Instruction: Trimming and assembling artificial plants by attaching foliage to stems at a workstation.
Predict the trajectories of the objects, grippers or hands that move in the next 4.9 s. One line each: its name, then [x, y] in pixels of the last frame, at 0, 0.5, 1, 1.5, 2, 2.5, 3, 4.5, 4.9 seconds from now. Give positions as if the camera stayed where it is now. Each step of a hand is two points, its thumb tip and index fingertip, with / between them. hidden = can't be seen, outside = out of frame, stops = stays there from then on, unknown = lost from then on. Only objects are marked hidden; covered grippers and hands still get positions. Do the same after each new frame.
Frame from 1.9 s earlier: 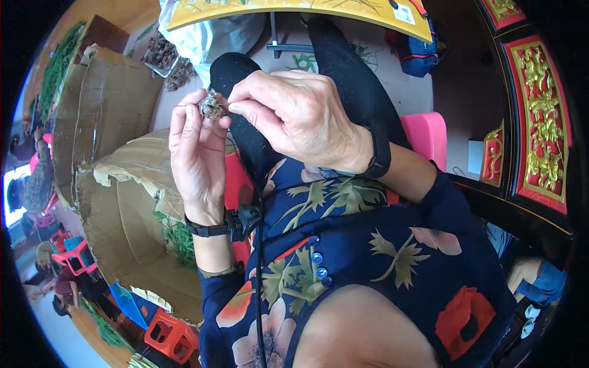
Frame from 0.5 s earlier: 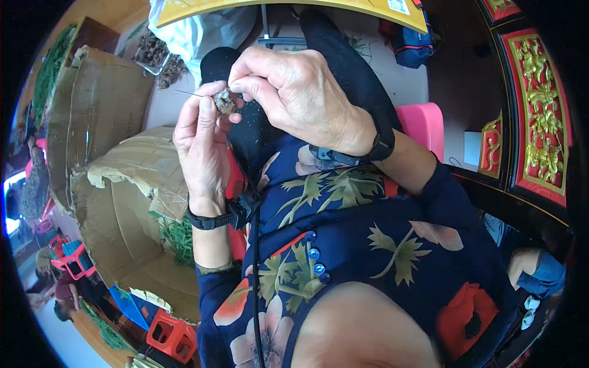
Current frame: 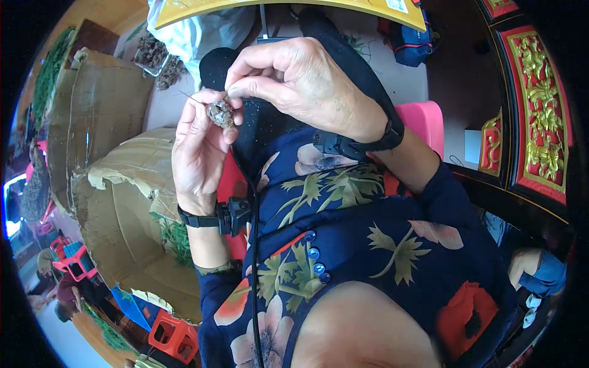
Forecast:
small brown pine cone: [220, 113] [224, 129] [218, 119] [196, 129] [195, 131] [203, 131] [209, 123] [215, 99] [215, 57]
thin brown wire: [198, 101] [226, 89] [213, 95] [200, 101] [197, 109] [204, 106] [210, 102] hidden hidden
left hand: [195, 108]/[219, 98] [205, 112]/[215, 92] [206, 106]/[223, 96] [195, 109]/[208, 120] [192, 112]/[203, 128] [201, 112]/[212, 123] [203, 116]/[226, 116] [223, 93]/[231, 99] [225, 52]/[227, 55]
right hand: [239, 86]/[238, 85] [243, 75]/[240, 72] [207, 94]/[209, 96] [218, 93]/[210, 84] [211, 91]/[197, 84] [210, 109]/[205, 101] [223, 95]/[215, 91] [227, 83]/[220, 76] [229, 37]/[224, 42]

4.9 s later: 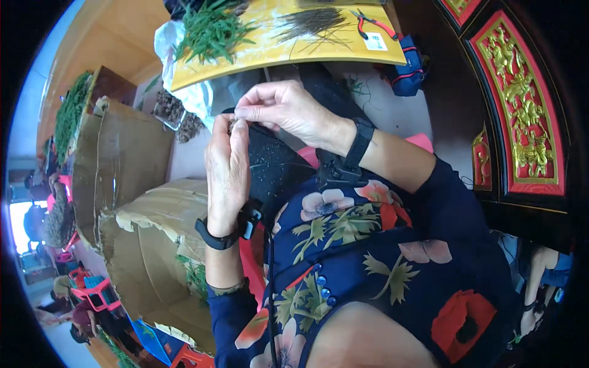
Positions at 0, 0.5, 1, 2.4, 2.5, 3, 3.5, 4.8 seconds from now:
small brown pine cone: [232, 127] [269, 109] [281, 130] [275, 111] [264, 117] [267, 136] [275, 136] hidden
thin brown wire: hidden [274, 95] [284, 106] hidden hidden hidden hidden hidden
green artificial fir sprig: hidden hidden hidden [217, 86] [224, 90] [241, 114] [253, 116] [248, 126]
left hand: [240, 123]/[241, 124] [241, 81]/[224, 75] [179, 38]/[176, 37] [178, 102]/[164, 81] [192, 113]/[176, 92] [220, 114]/[220, 101] [247, 119]/[242, 113] [235, 119]/[236, 110]
right hand: [241, 111]/[238, 114] [279, 92]/[273, 97] [287, 114]/[284, 120] [280, 85]/[269, 90] [271, 85]/[260, 91] [264, 122]/[270, 115] [275, 121]/[280, 114] [267, 126]/[272, 117]

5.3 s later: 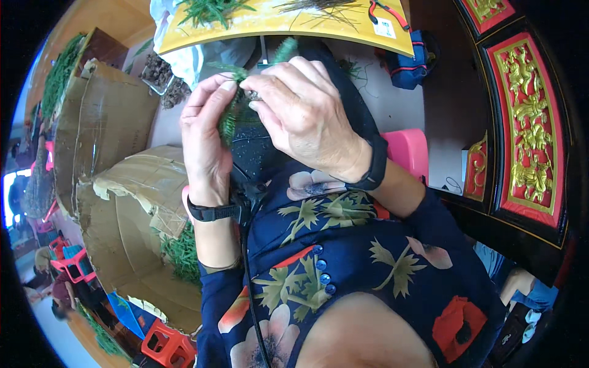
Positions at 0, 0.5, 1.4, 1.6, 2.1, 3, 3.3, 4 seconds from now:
small brown pine cone: [250, 97] [263, 91] [259, 105] [262, 108] [258, 103] [252, 107] [250, 109] [243, 114]
green artificial fir sprig: [236, 92] [248, 80] [268, 99] [272, 102] [265, 86] [264, 96] [263, 102] [257, 117]
red and black needle-nose pliers: [384, 11] [384, 11] [384, 11] [384, 11] [384, 11] [384, 11] [375, 8] [354, 1]
left hand: [224, 86]/[228, 74] [251, 86]/[239, 75] [247, 89]/[245, 75] [252, 91]/[252, 78] [253, 86]/[249, 79] [246, 88]/[243, 85] [242, 84]/[242, 81] [233, 89]/[236, 83]
right hand: [263, 104]/[255, 84] [266, 103]/[272, 70] [253, 69]/[246, 65] [248, 69]/[244, 68] [253, 70]/[255, 67] [259, 74]/[258, 70] [361, 9]/[386, 5] [349, 10]/[353, 4]

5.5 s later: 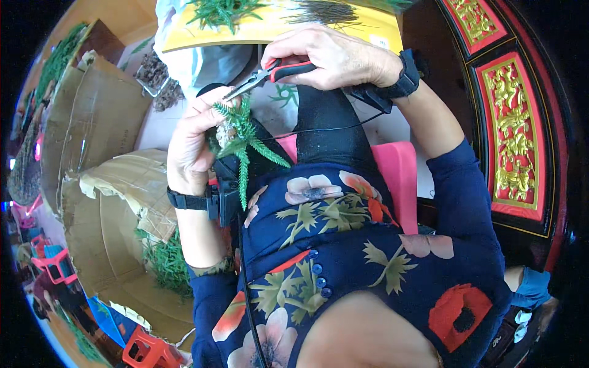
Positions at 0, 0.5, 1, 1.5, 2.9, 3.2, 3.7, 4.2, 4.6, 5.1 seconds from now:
small brown pine cone: [224, 135] [223, 113] [212, 129] [222, 117] hidden hidden hidden hidden hidden hidden
green artificial fir sprig: [243, 138] [239, 114] [232, 134] [239, 118] [227, 106] stops
red and black needle-nose pliers: [271, 73] [266, 63] [260, 66] [267, 59] [252, 74] [253, 74] [251, 75] stops
left hand: [223, 109]/[234, 95] [213, 88]/[216, 79] [210, 101]/[223, 90] [214, 88]/[215, 78] [214, 84]/[210, 81] [212, 82]/[210, 75] stops
right hand: [285, 86]/[272, 69] [278, 75]/[268, 56] [274, 73]/[258, 58] [277, 67]/[270, 51] [269, 88]/[272, 71] [270, 87]/[278, 74] [265, 89]/[272, 77] [259, 94]/[273, 85] [261, 93]/[273, 82] [259, 88]/[271, 74]

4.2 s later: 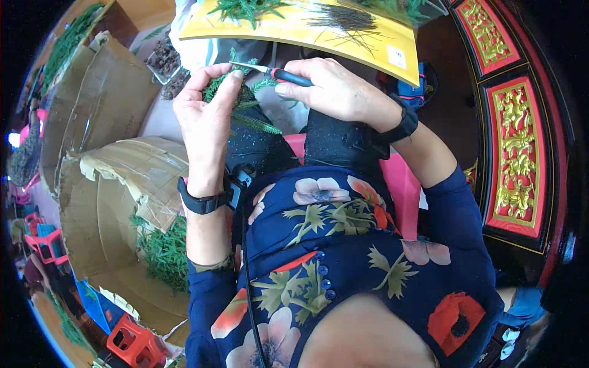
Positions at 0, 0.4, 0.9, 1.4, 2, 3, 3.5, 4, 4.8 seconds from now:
green artificial fir sprig: [243, 99] [246, 100] [243, 100] [237, 109] [232, 90] [244, 95] [244, 95] [249, 116] [248, 115]
red and black needle-nose pliers: [272, 72] [274, 71] [271, 69] [254, 62] [253, 49] [268, 66] [264, 68] [278, 67] [285, 52]
left hand: [236, 75]/[234, 66] [238, 74]/[236, 66] [234, 74]/[232, 65] [221, 75]/[222, 73] [219, 70]/[215, 67] [233, 74]/[226, 67] [235, 74]/[227, 67] [240, 87]/[239, 80] [224, 80]/[234, 71]
right hand: [279, 91]/[292, 84] [281, 90]/[292, 81] [279, 85]/[290, 73] [275, 62]/[279, 51] [288, 55]/[286, 40] [295, 86]/[294, 75] [293, 85]/[300, 74] [305, 75]/[286, 60] [298, 73]/[302, 62]

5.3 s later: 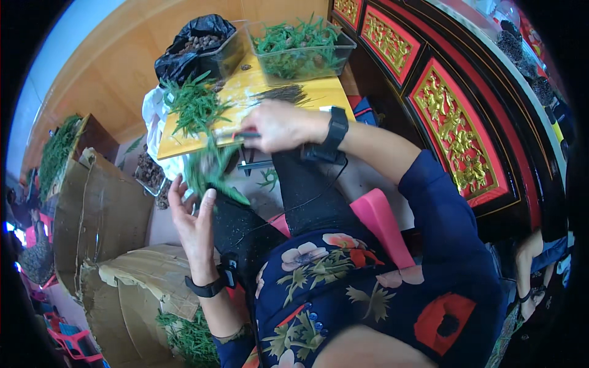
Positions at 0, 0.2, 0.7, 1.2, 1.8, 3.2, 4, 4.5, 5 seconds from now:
green artificial fir sprig: [210, 170] [228, 43] hidden hidden hidden hidden hidden hidden hidden
red and black needle-nose pliers: [239, 135] [270, 114] [316, 86] [315, 97] [322, 100] stops
small brown pine cone: hidden hidden hidden hidden hidden [204, 100] [214, 146] stops
thin brown wire: hidden hidden hidden hidden hidden [255, 101] [227, 136] [226, 141] [224, 141]
left hand: [213, 192]/[189, 174] [207, 195]/[181, 179] [218, 193]/[194, 177] [223, 198]/[201, 182] [225, 191]/[212, 179] [202, 105]/[200, 98] [213, 150]/[207, 139] [215, 152]/[208, 142] [207, 150]/[201, 142]
right hand: [251, 145]/[249, 136] [260, 55]/[277, 60] [308, 96]/[323, 86] [305, 107]/[316, 90] [269, 148]/[267, 145] [261, 109]/[261, 109] [242, 144]/[236, 135] stops

